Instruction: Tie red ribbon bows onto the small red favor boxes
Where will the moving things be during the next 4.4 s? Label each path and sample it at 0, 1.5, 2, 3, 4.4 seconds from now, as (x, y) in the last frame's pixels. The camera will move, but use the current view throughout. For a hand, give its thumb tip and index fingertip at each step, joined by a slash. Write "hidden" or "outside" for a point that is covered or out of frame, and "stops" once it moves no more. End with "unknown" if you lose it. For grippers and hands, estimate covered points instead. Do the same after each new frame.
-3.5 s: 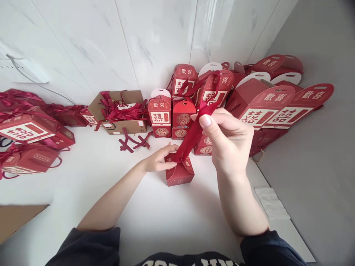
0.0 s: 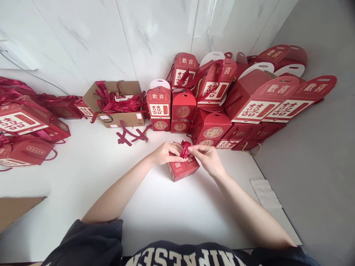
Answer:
red satin ribbon: (185, 151) (177, 160) (166, 164) (174, 161) (184, 165)
right hand: (189, 150)/(187, 152) (164, 175)/(156, 174) (174, 162)/(174, 159) (193, 170)/(185, 170) (189, 155)/(185, 152)

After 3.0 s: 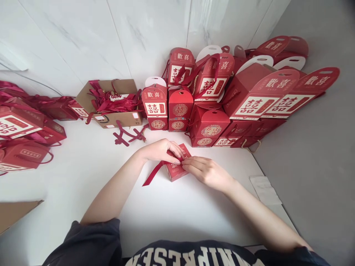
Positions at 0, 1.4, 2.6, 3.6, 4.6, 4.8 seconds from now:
red satin ribbon: (171, 162) (182, 165) (185, 153) (184, 162) (182, 162) (180, 164)
left hand: (180, 163)/(183, 162) (175, 158)/(178, 159) (174, 160)/(181, 161) (178, 163)/(181, 162) (176, 164)/(165, 167) (177, 170)/(163, 167)
right hand: (190, 170)/(182, 171) (187, 155)/(182, 152) (218, 135)/(207, 133) (185, 159)/(190, 164) (190, 162)/(196, 166) (186, 162)/(195, 164)

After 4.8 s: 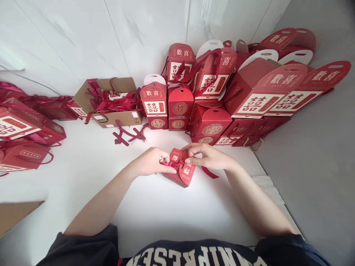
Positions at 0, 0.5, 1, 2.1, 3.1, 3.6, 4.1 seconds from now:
small red favor box: (180, 167) (179, 169) (180, 170) (177, 177) (178, 174) (175, 171) (175, 171)
red satin ribbon: (180, 164) (180, 165) (180, 164) (177, 168) (177, 170) (175, 168) (174, 166)
left hand: (177, 171)/(163, 168) (176, 166)/(161, 165) (178, 168)/(162, 166) (170, 171)/(174, 163) (170, 171)/(156, 182) (165, 169)/(152, 180) (164, 167)/(156, 176)
right hand: (187, 163)/(196, 164) (185, 168)/(193, 164) (186, 162)/(194, 161) (185, 170)/(184, 168) (185, 168)/(192, 172) (183, 164)/(192, 167) (183, 164)/(191, 169)

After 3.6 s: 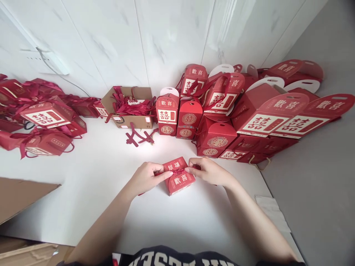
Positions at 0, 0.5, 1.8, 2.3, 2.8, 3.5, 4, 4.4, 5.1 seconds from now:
red satin ribbon: (179, 172) (178, 170) (175, 169) (175, 171) (177, 169) (170, 171) (173, 166) stops
left hand: (170, 171)/(157, 180) (169, 169)/(160, 176) (165, 173)/(160, 180) (168, 178)/(170, 180) (176, 166)/(175, 169) (177, 170)/(174, 172) (177, 171)/(171, 166) (176, 165)/(171, 166) (175, 165)/(172, 168)
right hand: (187, 169)/(195, 174) (187, 169)/(194, 175) (187, 165)/(195, 170) (185, 166)/(194, 171) (190, 169)/(194, 175) (178, 170)/(172, 165) (179, 163)/(179, 166) (179, 164)/(179, 167) (179, 166)/(179, 167)

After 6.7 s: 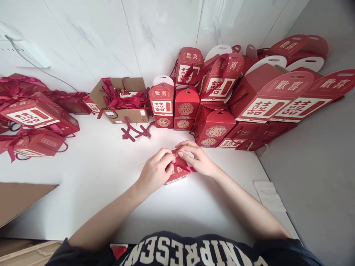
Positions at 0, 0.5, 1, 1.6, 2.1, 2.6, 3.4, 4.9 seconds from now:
small red favor box: (177, 168) (174, 167) (174, 168) (172, 164) (171, 164) (172, 163) stops
red satin ribbon: (179, 161) (176, 162) (175, 162) (173, 161) (172, 160) (172, 160) (173, 159) (173, 157)
left hand: (170, 162)/(174, 164) (170, 162)/(167, 160) (169, 162)/(168, 164) (159, 161)/(156, 163) (162, 165)/(163, 157) (152, 161)/(162, 162) (166, 155)/(162, 162) (168, 154)/(166, 161)
right hand: (179, 157)/(177, 158) (176, 163)/(175, 160) (179, 163)/(177, 162) (188, 159)/(188, 159) (181, 158)/(181, 156) (181, 157)/(182, 159) (179, 157)/(181, 157) (186, 150)/(191, 162)

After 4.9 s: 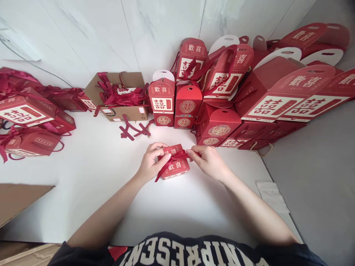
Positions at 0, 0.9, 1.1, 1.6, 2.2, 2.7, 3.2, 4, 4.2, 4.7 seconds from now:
red satin ribbon: (174, 157) (173, 160) (172, 159) (171, 160) (170, 162) (169, 162) (171, 163) stops
left hand: (169, 154)/(166, 161) (174, 166)/(172, 159) (165, 156)/(165, 160) (163, 155)/(157, 163) (160, 154)/(152, 163) (166, 166)/(161, 163) (168, 171)/(163, 165) (160, 184)/(152, 188) unknown
right hand: (187, 151)/(193, 163) (182, 155)/(183, 159) (182, 155)/(186, 164) (182, 157)/(189, 166) (181, 159)/(187, 167) (182, 157)/(188, 164) (179, 154)/(182, 159) (180, 155)/(185, 161) (178, 156)/(185, 161) (184, 153)/(182, 153)

